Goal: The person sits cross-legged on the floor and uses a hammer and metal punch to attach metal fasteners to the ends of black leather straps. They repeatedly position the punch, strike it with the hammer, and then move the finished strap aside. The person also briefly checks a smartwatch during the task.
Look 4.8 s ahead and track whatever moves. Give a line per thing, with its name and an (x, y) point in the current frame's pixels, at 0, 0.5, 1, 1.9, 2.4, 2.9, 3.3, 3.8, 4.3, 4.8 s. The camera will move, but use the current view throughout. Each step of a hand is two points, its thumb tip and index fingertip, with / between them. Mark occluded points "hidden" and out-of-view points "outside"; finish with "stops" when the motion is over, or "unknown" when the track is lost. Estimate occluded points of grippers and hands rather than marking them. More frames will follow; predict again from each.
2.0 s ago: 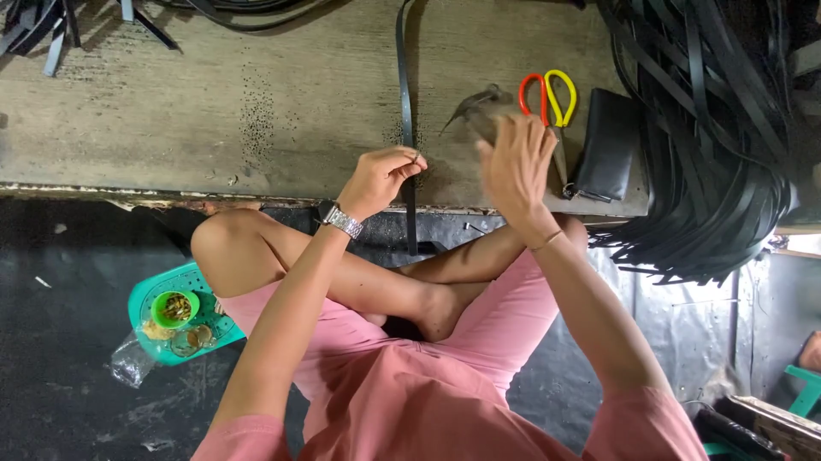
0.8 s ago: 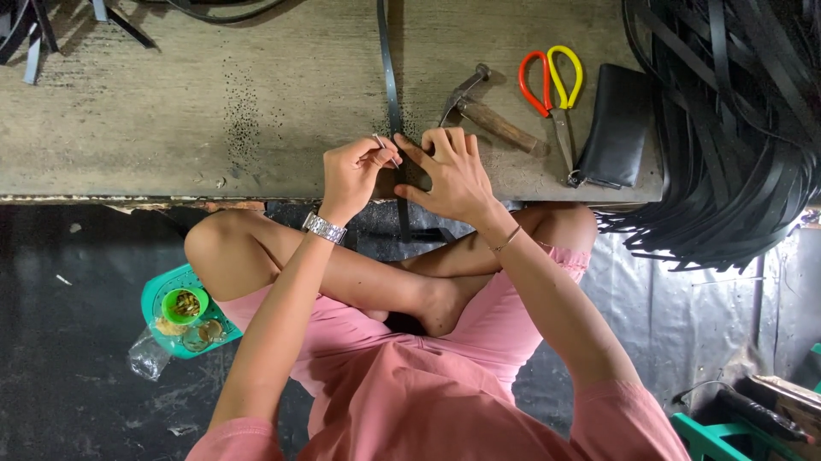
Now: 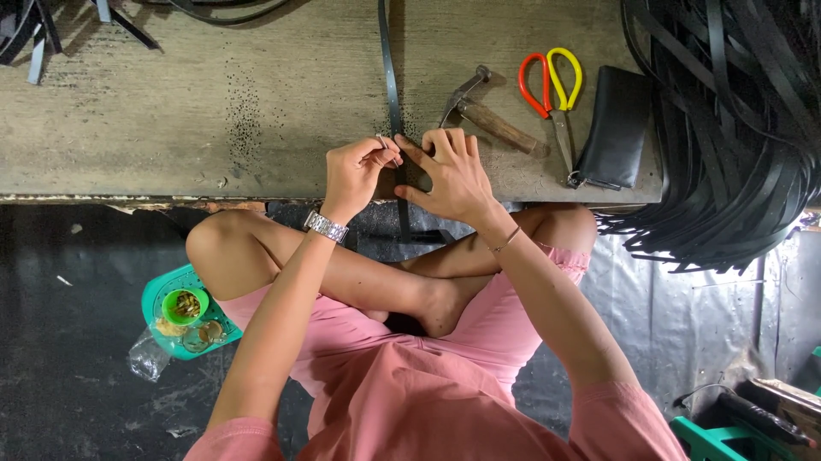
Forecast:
wooden-handled hammer: (486, 119) (486, 119) (488, 126) (492, 148) (495, 124) stops
thin metal punch: (386, 149) (395, 154) (404, 156) (408, 156) (407, 155) (403, 164) stops
left hand: (394, 147)/(397, 151) (403, 155)/(400, 165) (407, 162)/(406, 166) (406, 165)/(406, 172) (407, 164)/(411, 151) (373, 141)/(382, 130) (396, 149)/(404, 137) (393, 153)/(408, 140) (387, 147)/(406, 138) (384, 148)/(405, 135)
right hand: (395, 192)/(397, 139) (473, 125)/(499, 94) (481, 157)/(493, 155) (478, 180)/(501, 189) (423, 182)/(415, 148) (399, 192)/(410, 142) (388, 202)/(406, 144) stops

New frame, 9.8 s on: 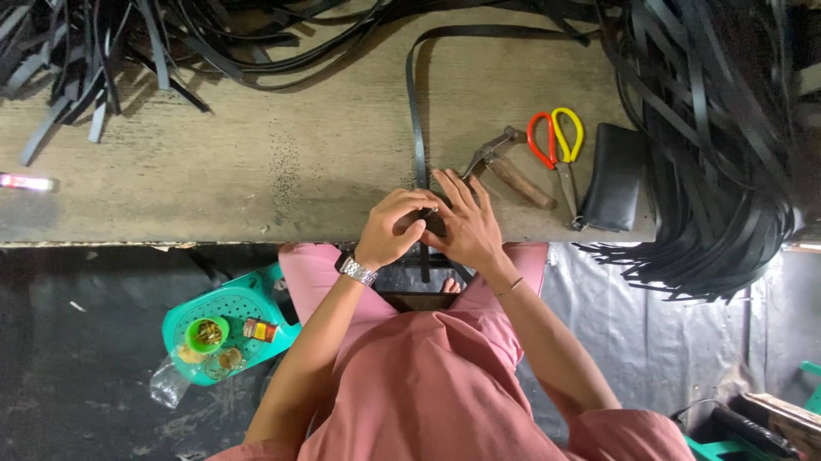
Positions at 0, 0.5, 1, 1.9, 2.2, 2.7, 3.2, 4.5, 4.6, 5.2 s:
wooden-handled hammer: (508, 173) (508, 173) (508, 173) (508, 173) (508, 173) (508, 173) (508, 173) (468, 197) (468, 198) (501, 184)
thin metal punch: (431, 211) (407, 188) (400, 182) (418, 178) (420, 179) (421, 177) (431, 181) (438, 190) stops
left hand: (425, 219)/(437, 201) (407, 175)/(414, 184) (406, 180)/(405, 172) (423, 173)/(426, 173) (425, 173)/(428, 174) (422, 173)/(430, 174) (429, 182)/(437, 186) (439, 193)/(440, 198) stops
right hand: (415, 233)/(425, 193) (416, 233)/(426, 195) (422, 227)/(428, 191) (415, 235)/(430, 192) (416, 234)/(430, 190) (417, 234)/(430, 189) (416, 234)/(432, 191) (466, 221)/(485, 220) (466, 223)/(484, 222) (494, 212)/(510, 220)

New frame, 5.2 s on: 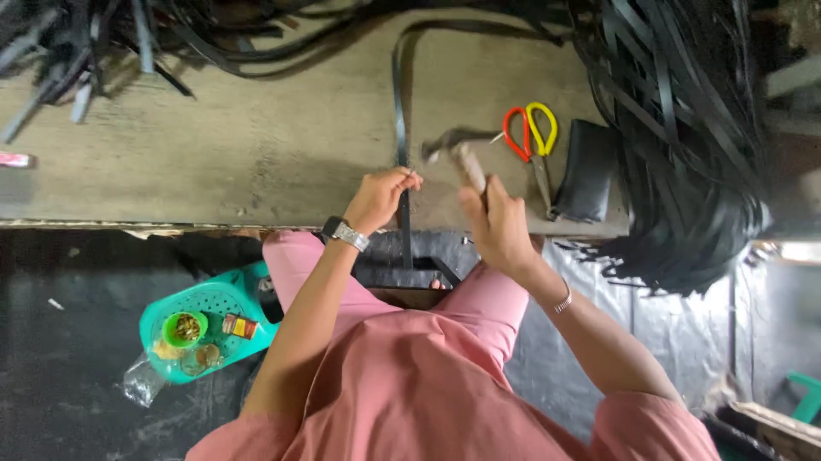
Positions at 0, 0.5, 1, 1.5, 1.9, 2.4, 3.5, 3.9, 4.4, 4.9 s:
wooden-handled hammer: (471, 166) (484, 154) (484, 154) (484, 154) (484, 154) (484, 154) (444, 179) (522, 194) (489, 142) (488, 147)
thin metal punch: (413, 177) (410, 175) (390, 161) (383, 160) (393, 166) (401, 168) (409, 179) (410, 171) (411, 172) (398, 168)
left hand: (415, 179)/(412, 185) (416, 179)/(412, 179) (398, 156)/(401, 170) (386, 154)/(391, 157) (401, 163)/(405, 165) (410, 168)/(408, 173) (402, 175)/(407, 187) (399, 172)/(409, 182) (412, 176)/(412, 181) (406, 171)/(407, 176)
right hand: (463, 193)/(481, 203) (415, 189)/(413, 171) (400, 195)/(406, 171) (401, 198)/(408, 173) (400, 206)/(412, 180) (418, 189)/(426, 164) (445, 201)/(460, 194) (438, 196)/(457, 199) (483, 158)/(496, 144) (405, 193)/(419, 184)

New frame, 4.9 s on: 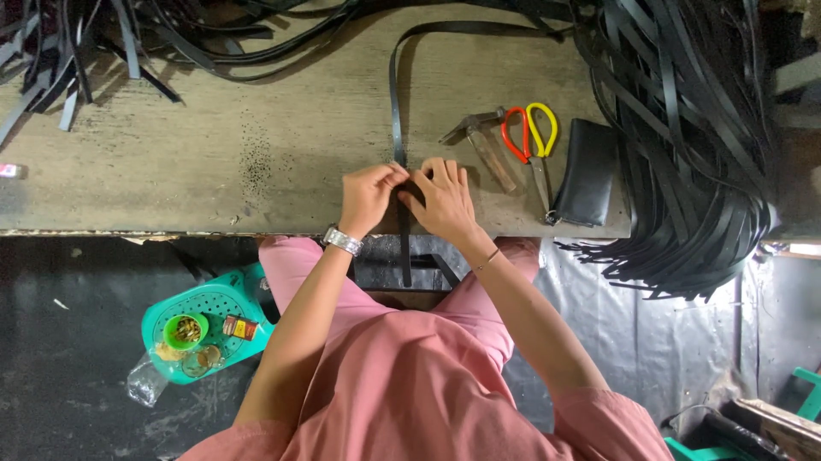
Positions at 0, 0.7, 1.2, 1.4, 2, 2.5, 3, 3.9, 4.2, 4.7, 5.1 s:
wooden-handled hammer: (486, 151) (486, 151) (486, 151) (486, 151) (485, 146) (482, 176) (549, 158) (484, 155) stops
thin metal punch: (396, 172) (387, 167) (396, 170) (396, 169) (405, 173) (410, 175) (410, 176) (412, 177) (394, 166) (387, 162) (395, 166)
left hand: (405, 175)/(405, 180) (391, 162)/(395, 162) (402, 167)/(405, 170) (403, 168)/(405, 171) (409, 173)/(412, 181) (408, 177)/(413, 185) (408, 177)/(413, 186) (415, 182)/(412, 183) (405, 171)/(402, 176) (398, 163)/(398, 166) (405, 166)/(405, 170)
right hand: (403, 197)/(419, 188) (404, 211)/(411, 182) (403, 211)/(413, 184) (403, 211)/(413, 182) (475, 174)/(500, 155) (464, 203)/(477, 198) (445, 206)/(470, 210) (432, 187)/(428, 173) (403, 193)/(414, 183) (402, 207)/(410, 178) (402, 207)/(411, 180)

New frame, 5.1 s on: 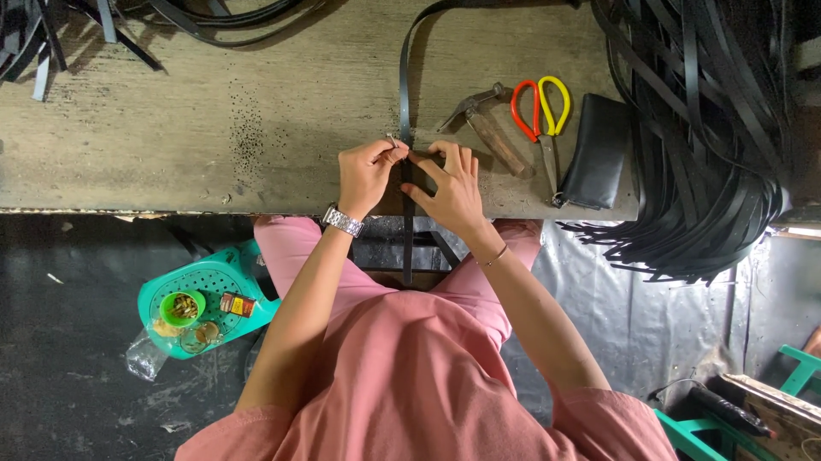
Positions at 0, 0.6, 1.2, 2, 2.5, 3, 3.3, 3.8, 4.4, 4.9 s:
wooden-handled hammer: (491, 133) (491, 133) (489, 131) (489, 158) (512, 124) (492, 129) stops
thin metal punch: (395, 145) (402, 150) (411, 154) (414, 156) (415, 156) (415, 154) (376, 133) (392, 142) (398, 146) (409, 155)
left hand: (407, 145)/(406, 149) (409, 151)/(407, 159) (409, 157)/(414, 163) (415, 162)/(413, 169) (417, 163)/(415, 168) (416, 160)/(413, 160) (359, 123)/(371, 129) (398, 142)/(403, 145) (406, 147)/(410, 156) (407, 156)/(410, 167)
right hand: (402, 188)/(412, 160) (404, 186)/(416, 162) (479, 154)/(497, 159) (477, 186)/(507, 191) (503, 150)/(521, 164) (407, 176)/(425, 168) (406, 176)/(414, 164) (402, 190)/(410, 159) (402, 190)/(413, 161) (492, 145)/(510, 135)

